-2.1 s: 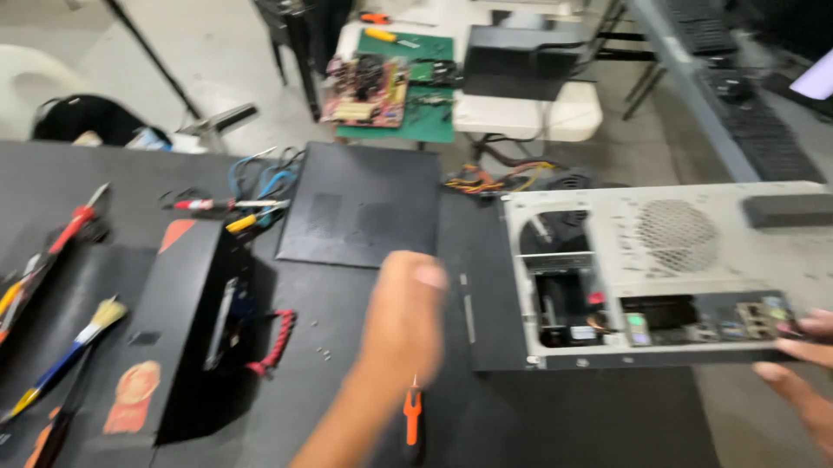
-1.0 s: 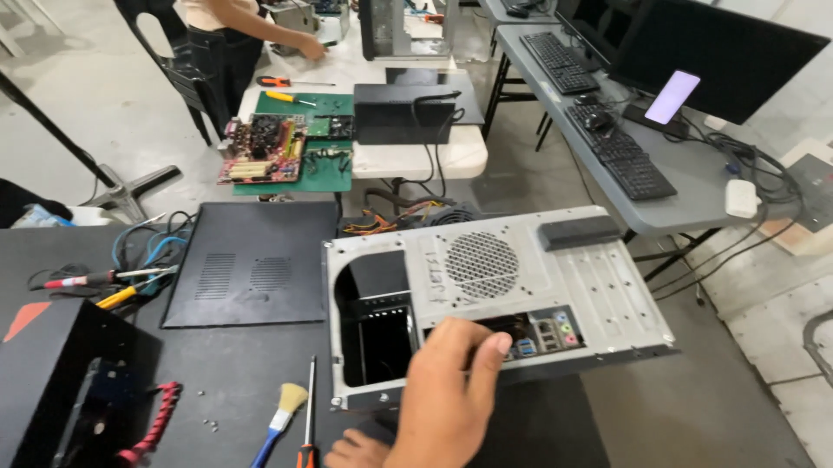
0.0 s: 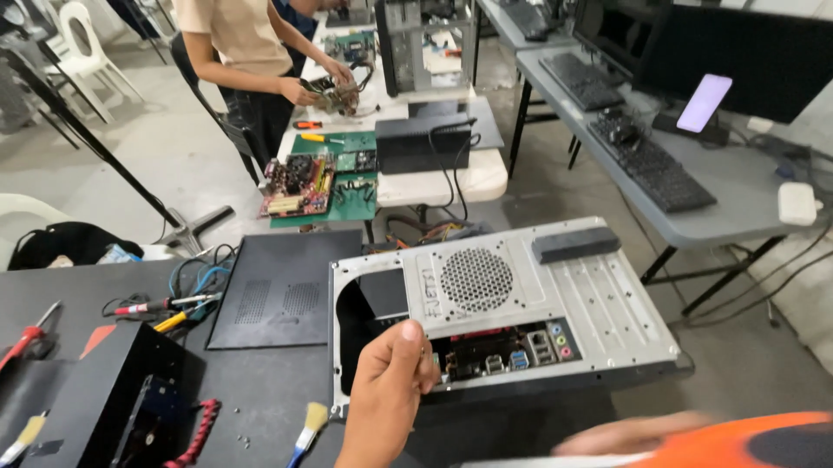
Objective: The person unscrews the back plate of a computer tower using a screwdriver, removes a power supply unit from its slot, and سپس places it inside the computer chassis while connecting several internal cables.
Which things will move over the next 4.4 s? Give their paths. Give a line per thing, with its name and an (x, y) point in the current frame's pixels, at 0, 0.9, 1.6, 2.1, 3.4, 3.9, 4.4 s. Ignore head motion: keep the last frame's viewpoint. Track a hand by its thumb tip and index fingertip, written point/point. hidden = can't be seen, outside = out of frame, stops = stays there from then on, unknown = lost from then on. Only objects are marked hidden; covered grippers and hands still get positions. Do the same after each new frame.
orange and black screwdriver: (677, 455) (642, 341) (639, 326) (628, 317) (828, 283) (747, 298) (730, 300)
small silver screw: hidden (429, 356) (443, 363) (436, 359) (624, 362) (617, 364) (617, 365)
left hand: (412, 323)/(409, 373) (414, 328)/(401, 378) (432, 335)/(425, 384) (412, 331)/(444, 373) (513, 395)/(477, 367) stops
right hand: (771, 467)/(760, 398) (688, 363)/(674, 308) (560, 327)/(536, 313) (562, 318)/(541, 309) (715, 305)/(693, 309) (635, 332)/(639, 331) (620, 327)/(657, 344)

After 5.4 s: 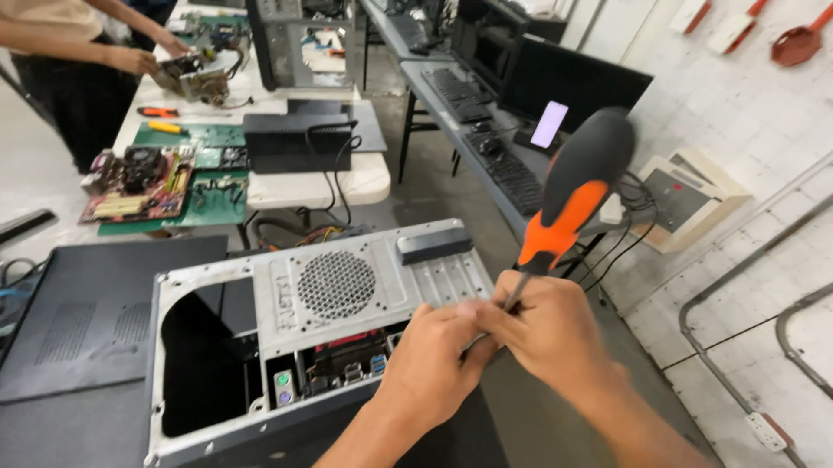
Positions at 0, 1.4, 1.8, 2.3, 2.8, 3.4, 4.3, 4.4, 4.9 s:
orange and black screwdriver: (531, 266) (546, 276) (533, 288) (539, 291) (548, 288) (545, 286) (533, 280) (532, 274) (766, 254)
left hand: (493, 341)/(489, 342) (415, 289)/(446, 285) (440, 288)/(448, 294) (423, 271)/(406, 319) (438, 287)/(433, 303) (443, 277)/(431, 303) (458, 283)/(439, 308) (459, 284)/(444, 307) (425, 342)/(422, 334)
right hand: (472, 308)/(519, 334) (564, 236)/(595, 190) (586, 267)/(585, 215) (547, 214)/(610, 236) (572, 251)/(591, 214) (606, 275)/(591, 202) (534, 259)/(534, 249) (523, 254)/(547, 258) outside/(822, 190)

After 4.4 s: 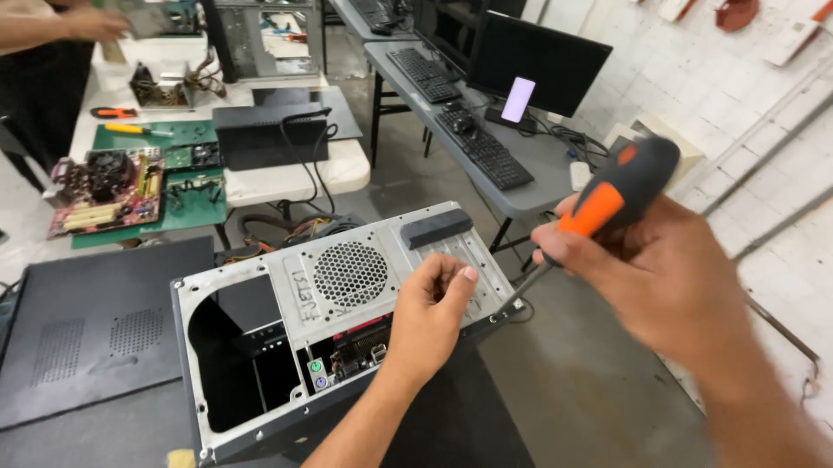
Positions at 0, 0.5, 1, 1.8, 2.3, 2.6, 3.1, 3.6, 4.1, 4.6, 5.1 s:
orange and black screwdriver: (549, 257) (773, 224) (614, 274) (479, 283) (427, 307) (405, 320) (389, 329) (381, 365) (378, 377) (366, 314) (351, 286)
small silver screw: hidden hidden (357, 398) (335, 394) (339, 395) (341, 397) (343, 395) (340, 393) (336, 392) hidden hidden
left hand: (470, 271)/(458, 296) (451, 332)/(446, 326) (353, 402)/(359, 385) (336, 406)/(336, 394) (337, 411)/(326, 405) (337, 412)/(329, 405) (338, 411)/(331, 401) (336, 408)/(331, 395) (338, 401)/(337, 392) (330, 390)/(318, 409) (330, 378)/(338, 393)
right hand: (541, 239)/(561, 240) outside/(818, 160) (691, 227)/(639, 201) (519, 253)/(485, 203) (424, 302)/(403, 262) (383, 322)/(370, 285) (340, 347)/(334, 303) (317, 440)/(317, 368) (321, 463)/(309, 395) (317, 382)/(289, 364) (310, 360)/(285, 337)

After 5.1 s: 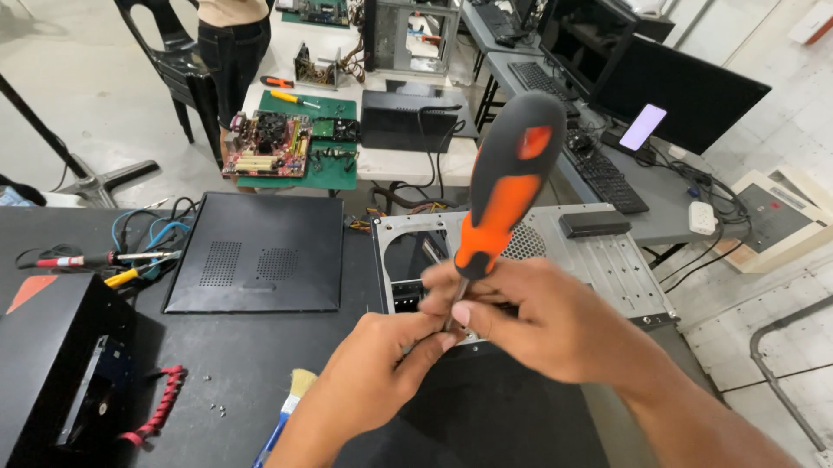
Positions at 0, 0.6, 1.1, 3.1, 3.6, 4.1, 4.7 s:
orange and black screwdriver: (471, 266) (478, 280) (454, 293) hidden (372, 376) stops
black power supply unit with cables: hidden hidden hidden (474, 202) (474, 202) (486, 245) (492, 273)
left hand: (449, 337)/(450, 354) (463, 346)/(452, 352) (449, 343)/(435, 367) unknown
right hand: (456, 311)/(431, 289) (434, 319)/(457, 319) (518, 234)/(495, 110) unknown

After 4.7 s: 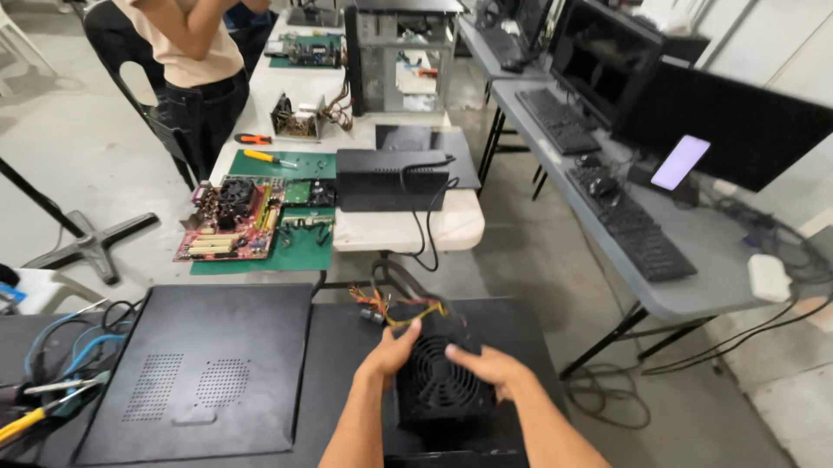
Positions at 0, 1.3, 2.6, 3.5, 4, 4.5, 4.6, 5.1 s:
black power supply unit with cables: (442, 377) outside outside outside outside outside outside outside
left hand: (418, 320)/(406, 329) outside outside/(295, 442) outside/(348, 464) outside outside outside outside
right hand: (449, 349)/(446, 357) (493, 442)/(464, 431) (497, 387)/(484, 360) (447, 383)/(429, 353) outside outside outside outside

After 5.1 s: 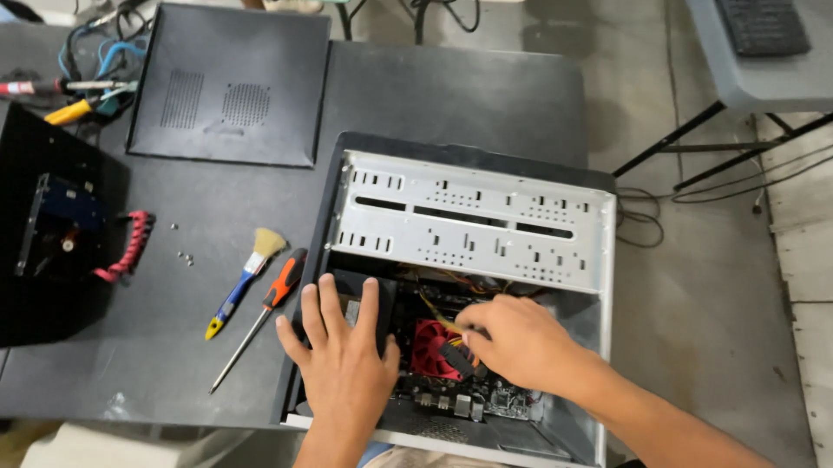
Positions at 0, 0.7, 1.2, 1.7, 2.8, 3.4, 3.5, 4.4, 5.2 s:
black power supply unit with cables: (364, 319) (372, 320) (373, 318) (372, 319) (382, 336) (383, 328) (381, 322) (384, 314) (372, 314)
left hand: (387, 341)/(369, 284) (398, 353)/(354, 287) (398, 349)/(357, 292) (394, 347)/(354, 293) (386, 359)/(397, 281) (404, 360)/(404, 283) (404, 355)/(403, 282) (405, 344)/(401, 281) (397, 345)/(375, 288)
right hand: (464, 332)/(461, 346) (415, 373)/(415, 358) (484, 322)/(467, 318) (439, 278)/(437, 298) (428, 400)/(427, 400) (414, 395)/(413, 397) (405, 397)/(405, 399) (403, 405)/(401, 394) (430, 382)/(425, 386)

